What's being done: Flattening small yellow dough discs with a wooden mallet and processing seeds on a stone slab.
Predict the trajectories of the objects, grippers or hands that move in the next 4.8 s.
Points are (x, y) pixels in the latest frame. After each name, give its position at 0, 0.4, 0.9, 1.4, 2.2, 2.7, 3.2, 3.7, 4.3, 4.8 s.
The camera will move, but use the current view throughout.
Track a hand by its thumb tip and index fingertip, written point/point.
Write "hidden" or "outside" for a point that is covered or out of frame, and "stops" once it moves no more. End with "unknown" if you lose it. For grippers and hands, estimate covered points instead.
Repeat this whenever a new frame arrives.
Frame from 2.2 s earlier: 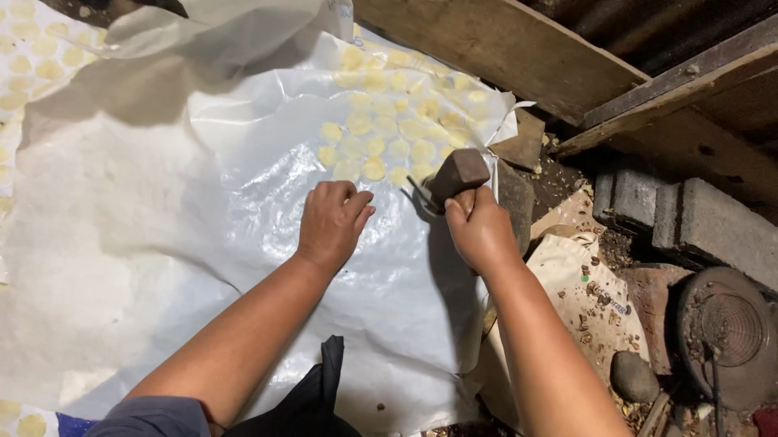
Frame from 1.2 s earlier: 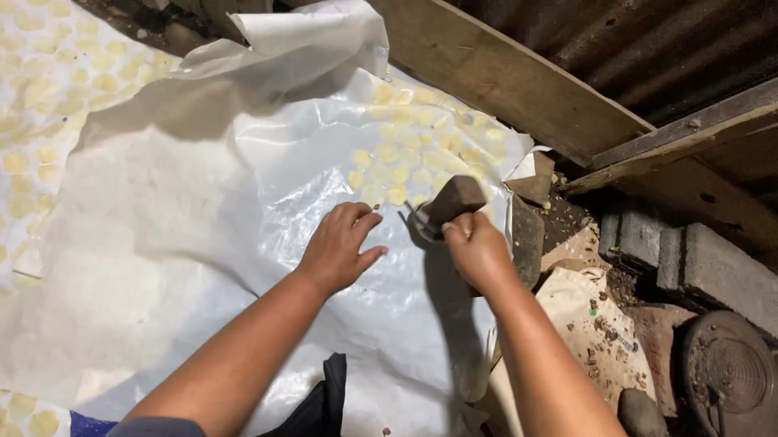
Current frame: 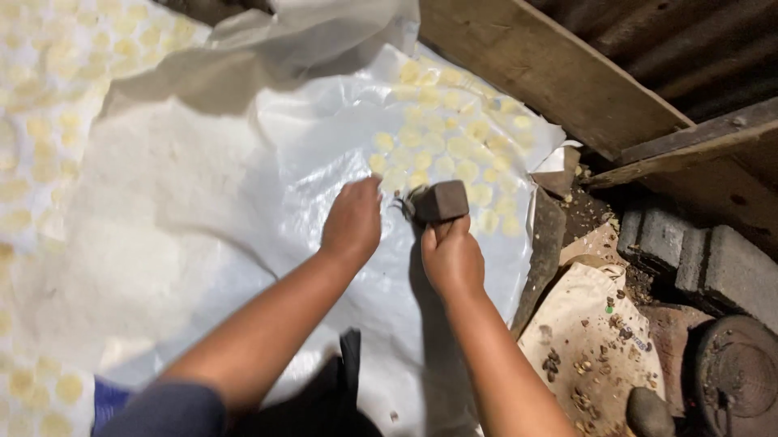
wooden-handled mallet: (440, 205) (472, 182) (446, 208) (529, 190) (425, 181) (381, 185) (380, 171) (367, 162) (373, 154) (359, 188)
left hand: (384, 209)/(384, 183) (379, 222)/(378, 209) (358, 223)/(369, 214) (380, 218)/(384, 185) (355, 198)/(361, 181) (339, 230)/(328, 200) (332, 198)/(333, 195) (319, 191)/(318, 182) (324, 206)/(325, 185) (296, 225)/(303, 216)
right hand: (431, 235)/(459, 225) (451, 215)/(474, 216) (434, 230)/(459, 226) (464, 220)/(484, 215) (411, 212)/(433, 218) (373, 218)/(398, 211) (371, 204)/(396, 199) (363, 190)/(388, 181) (361, 183)/(386, 186) (352, 218)/(375, 212)

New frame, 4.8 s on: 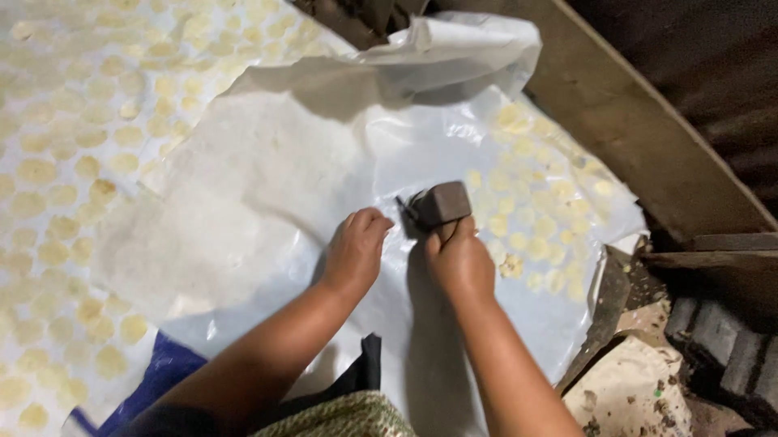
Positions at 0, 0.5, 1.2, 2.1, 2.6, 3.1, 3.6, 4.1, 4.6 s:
wooden-handled mallet: (441, 208) (554, 171) (426, 190) (505, 317) (504, 316) (504, 316) (501, 306) (533, 290) (525, 296)
large translucent white plastic sheet: (359, 212) (359, 212) (359, 212) (359, 212) (382, 209) (401, 195) (411, 203) (436, 199) (469, 224)
left hand: (380, 231)/(388, 224) (396, 217)/(403, 186) (366, 214)/(377, 183) (306, 147)/(286, 107) (251, 88)/(231, 107) (265, 49)/(257, 75) (462, 243)/(464, 188) (467, 189)/(478, 130) (557, 199)/(568, 170)
right hand: (432, 236)/(454, 234) (494, 203)/(507, 200) (423, 220)/(445, 214) (515, 325)/(506, 333) (604, 251)/(600, 251) (607, 292)/(612, 291) (502, 335)/(512, 318) (538, 318)/(539, 321) outside

